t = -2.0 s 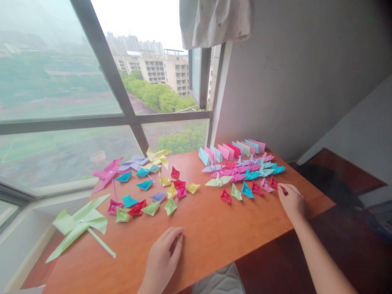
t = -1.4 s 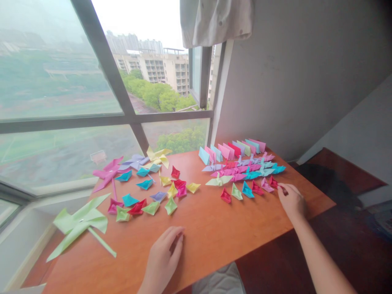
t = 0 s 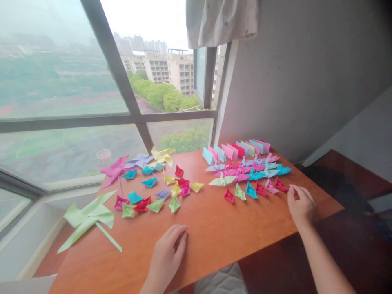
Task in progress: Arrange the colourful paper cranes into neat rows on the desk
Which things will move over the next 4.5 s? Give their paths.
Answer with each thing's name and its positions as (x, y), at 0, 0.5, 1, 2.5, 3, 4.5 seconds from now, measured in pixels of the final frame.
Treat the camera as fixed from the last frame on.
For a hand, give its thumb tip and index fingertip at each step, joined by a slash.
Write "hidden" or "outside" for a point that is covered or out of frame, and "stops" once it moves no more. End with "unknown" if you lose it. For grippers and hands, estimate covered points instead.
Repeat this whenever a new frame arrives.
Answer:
light green paper boat: (175, 205) (175, 205) (180, 206) (293, 182) (289, 183) (288, 182)
left hand: (185, 235)/(189, 233) (170, 218)/(168, 217) (174, 217)/(176, 216) (181, 225)/(186, 220) stops
right hand: (291, 190)/(290, 186) (237, 215)/(231, 212) (226, 218)/(221, 217) (300, 189)/(301, 186) (296, 189)/(294, 185) (294, 188)/(294, 184)

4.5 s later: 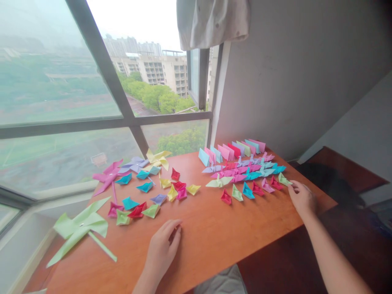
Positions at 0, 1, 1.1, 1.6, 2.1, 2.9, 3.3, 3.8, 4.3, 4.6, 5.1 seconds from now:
light green paper boat: (151, 212) (153, 213) (156, 217) (192, 234) (226, 215) (279, 195) (300, 185) (295, 179) (292, 178) stops
left hand: (179, 228)/(183, 225) (146, 220)/(146, 218) (147, 221)/(147, 219) (183, 236)/(186, 238) (186, 236)/(190, 236) stops
right hand: (290, 186)/(290, 183) (218, 223)/(210, 218) (218, 223)/(210, 218) (203, 237)/(195, 236) (238, 220)/(232, 216) (289, 202)/(287, 198) (309, 191)/(308, 188) (301, 183)/(299, 182) (297, 183)/(296, 181) stops

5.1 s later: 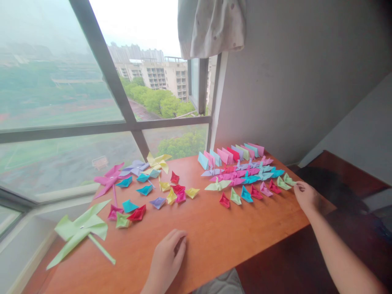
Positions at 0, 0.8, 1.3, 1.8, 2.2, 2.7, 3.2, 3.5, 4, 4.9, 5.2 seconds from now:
red paper boat: (138, 214) (138, 214) (138, 214) (138, 214) (138, 214) (139, 216) (166, 231) (190, 239) (193, 237) (236, 210) (235, 209)
left hand: (184, 240)/(188, 240) (184, 241)/(188, 240) (185, 240)/(189, 240) (184, 239)/(188, 239) (166, 226)/(169, 219) (132, 222)/(133, 216) (155, 239)/(162, 235) (177, 246)/(187, 241) (174, 241)/(177, 224) (175, 240)/(177, 228) (174, 238)/(177, 228)
right hand: (296, 186)/(295, 183) (298, 186)/(297, 182) (298, 186)/(297, 182) (269, 192)/(267, 187) (208, 221)/(202, 221) (206, 223)/(199, 223) (204, 224)/(199, 221) (201, 232)/(196, 228) (204, 243)/(202, 248) (244, 219)/(242, 218) (243, 217)/(241, 216)

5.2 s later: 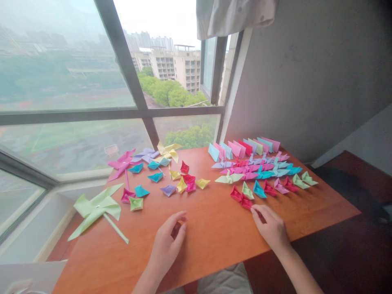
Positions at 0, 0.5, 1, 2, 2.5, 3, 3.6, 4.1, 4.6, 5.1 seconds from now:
lavender paper boat: (168, 190) (168, 190) (168, 190) (168, 190) (168, 192) (186, 208) (204, 230) (262, 200) (259, 203) (258, 202)
left hand: (184, 225)/(186, 216) (185, 226)/(187, 216) (185, 225)/(187, 216) (175, 201)/(177, 194) (161, 192)/(162, 188) (176, 206)/(178, 208) (197, 222)/(198, 227) (194, 222)/(198, 224) stops
right hand: (254, 212)/(252, 210) (254, 211)/(252, 210) (254, 212)/(251, 209) (229, 230)/(223, 227) (230, 226)/(224, 224) (228, 227)/(222, 224) (216, 236)/(209, 235) (273, 213)/(271, 210) (267, 211)/(265, 209) (265, 211)/(263, 207)

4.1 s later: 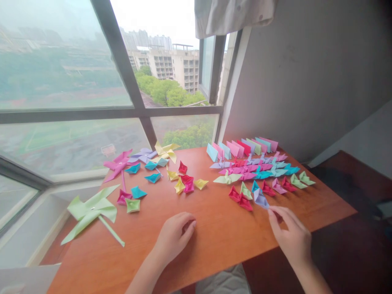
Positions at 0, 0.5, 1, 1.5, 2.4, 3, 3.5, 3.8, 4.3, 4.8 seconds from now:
yellow paper boat: (179, 186) (179, 186) (179, 186) (179, 186) (176, 195) (204, 235) (230, 218) (277, 204) (268, 201) (268, 200)
left hand: (193, 223)/(196, 225) (192, 222)/(195, 226) (192, 223)/(196, 225) (184, 213)/(188, 212) (165, 201)/(169, 200) (189, 234)/(196, 236) (187, 232)/(192, 230) stops
right hand: (272, 214)/(270, 210) (266, 211)/(263, 209) (264, 210)/(262, 207) (252, 217)/(248, 211) (222, 228)/(215, 224) (217, 235)/(212, 233) (244, 230)/(239, 229) (288, 217)/(286, 213) (277, 210)/(274, 206) (276, 208)/(273, 204)

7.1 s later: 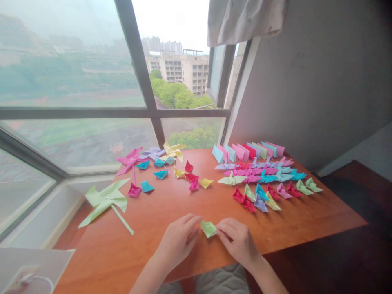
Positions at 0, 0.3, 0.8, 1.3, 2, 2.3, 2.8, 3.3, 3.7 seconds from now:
light green paper boat: (209, 229) (230, 215) (288, 206) (283, 202) stops
magenta paper boat: (194, 186) (194, 186) (194, 186) (194, 186) (194, 186) (194, 186) (194, 187) (202, 210) (205, 222)
left hand: (195, 229)/(203, 222) (185, 217)/(189, 214) (187, 221)/(192, 218) (187, 220)/(192, 218) (188, 221)/(193, 219) (186, 215)/(191, 202) (190, 191)/(192, 190) (191, 214)/(196, 217) (196, 221)/(204, 221)
right hand: (220, 230)/(215, 232) (243, 224)/(239, 222) (298, 216)/(296, 212) (290, 209)/(289, 206) (232, 215)/(225, 211) (218, 217)/(213, 217) (219, 217)/(213, 217) (219, 217)/(215, 208) (217, 223)/(211, 224)

